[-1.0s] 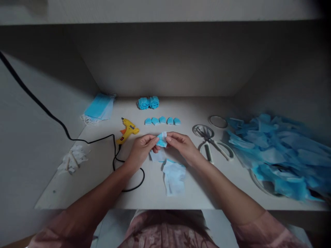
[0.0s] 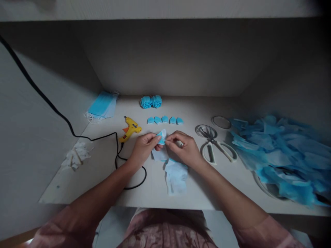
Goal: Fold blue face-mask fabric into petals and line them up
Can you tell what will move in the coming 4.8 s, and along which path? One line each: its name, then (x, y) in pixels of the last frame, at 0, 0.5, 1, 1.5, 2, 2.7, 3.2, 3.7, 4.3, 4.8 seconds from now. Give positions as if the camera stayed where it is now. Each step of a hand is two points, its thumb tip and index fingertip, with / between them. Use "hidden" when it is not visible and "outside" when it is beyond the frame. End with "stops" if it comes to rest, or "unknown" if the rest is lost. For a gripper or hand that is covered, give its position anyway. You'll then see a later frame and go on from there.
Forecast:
small blue face-mask fabric piece: (162, 137) (164, 138) (165, 139) (165, 142) (165, 146) stops
left hand: (163, 136)/(161, 144) (163, 138)/(161, 146) (165, 141)/(164, 147) (165, 143)/(162, 149) (165, 144)/(164, 149) (164, 140)/(163, 147) (164, 142)/(164, 147) (164, 141)/(163, 147) stops
right hand: (167, 142)/(167, 144) (167, 140)/(168, 140) (167, 141)/(165, 127) (168, 140)/(164, 137) (168, 143)/(164, 144) (173, 142)/(163, 143) (172, 134)/(171, 147) (167, 144)/(170, 146) (170, 138)/(171, 148) (167, 143)/(170, 148)

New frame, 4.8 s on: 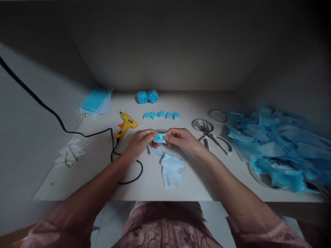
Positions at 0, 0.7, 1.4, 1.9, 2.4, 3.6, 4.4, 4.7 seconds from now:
left hand: (158, 134)/(159, 140) (159, 134)/(158, 139) (159, 136)/(157, 139) (159, 136)/(158, 140) (162, 140)/(160, 144) (162, 140)/(160, 146) (163, 140)/(163, 145) (166, 142)/(162, 144)
right hand: (163, 136)/(166, 142) (163, 135)/(167, 141) (208, 118)/(203, 117) (204, 125)/(201, 125) (207, 121)/(203, 123) (168, 146)/(162, 146) (167, 142)/(162, 129) (167, 139)/(165, 127)

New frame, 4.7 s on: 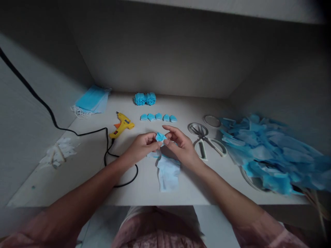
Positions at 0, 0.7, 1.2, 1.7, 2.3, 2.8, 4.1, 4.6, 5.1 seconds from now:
small blue face-mask fabric piece: (160, 138) (165, 142) (165, 144) (159, 136) (158, 135) (160, 136) (162, 143) stops
right hand: (165, 140)/(163, 127) (163, 143)/(160, 131) (165, 141)/(161, 130) (206, 126)/(203, 129) (196, 124)/(194, 126) (200, 126)/(197, 126) (173, 141)/(168, 138) (171, 141)/(167, 140) (169, 142)/(165, 141)

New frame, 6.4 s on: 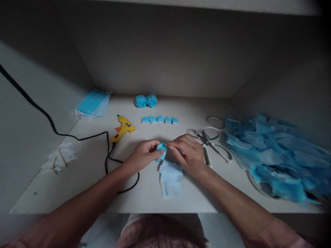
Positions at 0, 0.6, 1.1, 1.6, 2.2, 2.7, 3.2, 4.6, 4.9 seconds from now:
left hand: (166, 151)/(161, 153) (166, 151)/(162, 152) (164, 147)/(163, 149) (167, 150)/(163, 143) (163, 148)/(160, 152) (165, 150)/(161, 153) (165, 152)/(160, 156) (162, 142)/(163, 150) (164, 150)/(162, 152)
right hand: (170, 148)/(167, 147) (168, 150)/(162, 148) (172, 146)/(163, 140) (166, 147)/(162, 134) (174, 137)/(166, 131) (172, 140)/(168, 132) (171, 140)/(166, 134) (168, 147)/(164, 135) (171, 143)/(166, 133)

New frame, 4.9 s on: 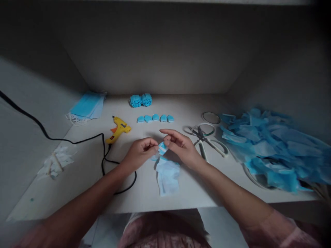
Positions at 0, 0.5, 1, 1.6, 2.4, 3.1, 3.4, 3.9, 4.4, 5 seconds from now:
small blue face-mask fabric piece: (162, 148) (162, 142) (160, 142) (160, 140) (160, 143) (158, 138) (161, 142) (160, 143) (159, 138) (160, 138)
left hand: (159, 148)/(157, 150) (156, 142)/(155, 148) (160, 147)/(155, 150) (159, 146)/(155, 150) (155, 141)/(154, 146) (153, 139)/(152, 145) (159, 145)/(154, 150) (156, 144)/(154, 147) (154, 140)/(151, 145) (158, 139)/(151, 145)
right hand: (165, 142)/(160, 132) (163, 143)/(160, 131) (165, 139)/(161, 131) (163, 145)/(159, 130) (164, 141)/(164, 145) (163, 141)/(163, 147) (162, 143)/(158, 134) (161, 138)/(157, 133) (165, 134)/(159, 127) (161, 140)/(159, 128)

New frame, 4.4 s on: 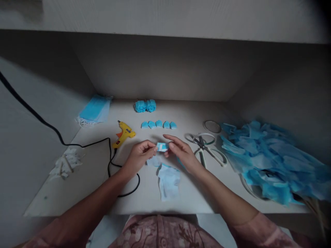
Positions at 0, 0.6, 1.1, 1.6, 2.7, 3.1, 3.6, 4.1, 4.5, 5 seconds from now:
left hand: (157, 148)/(155, 152) (161, 148)/(155, 153) (161, 142)/(158, 148) (160, 142)/(158, 147) (164, 150)/(161, 150) (160, 144)/(158, 147) (157, 140)/(157, 144) (159, 145)/(160, 146) (162, 147)/(161, 149) (161, 150)/(160, 151)
right hand: (168, 144)/(162, 136) (165, 149)/(163, 137) (174, 140)/(169, 133) (169, 145)/(166, 137) (167, 146)/(163, 139) (172, 140)/(166, 140) (169, 143)/(168, 147) (168, 143)/(168, 147) (166, 146)/(166, 149) (166, 149)/(165, 152)

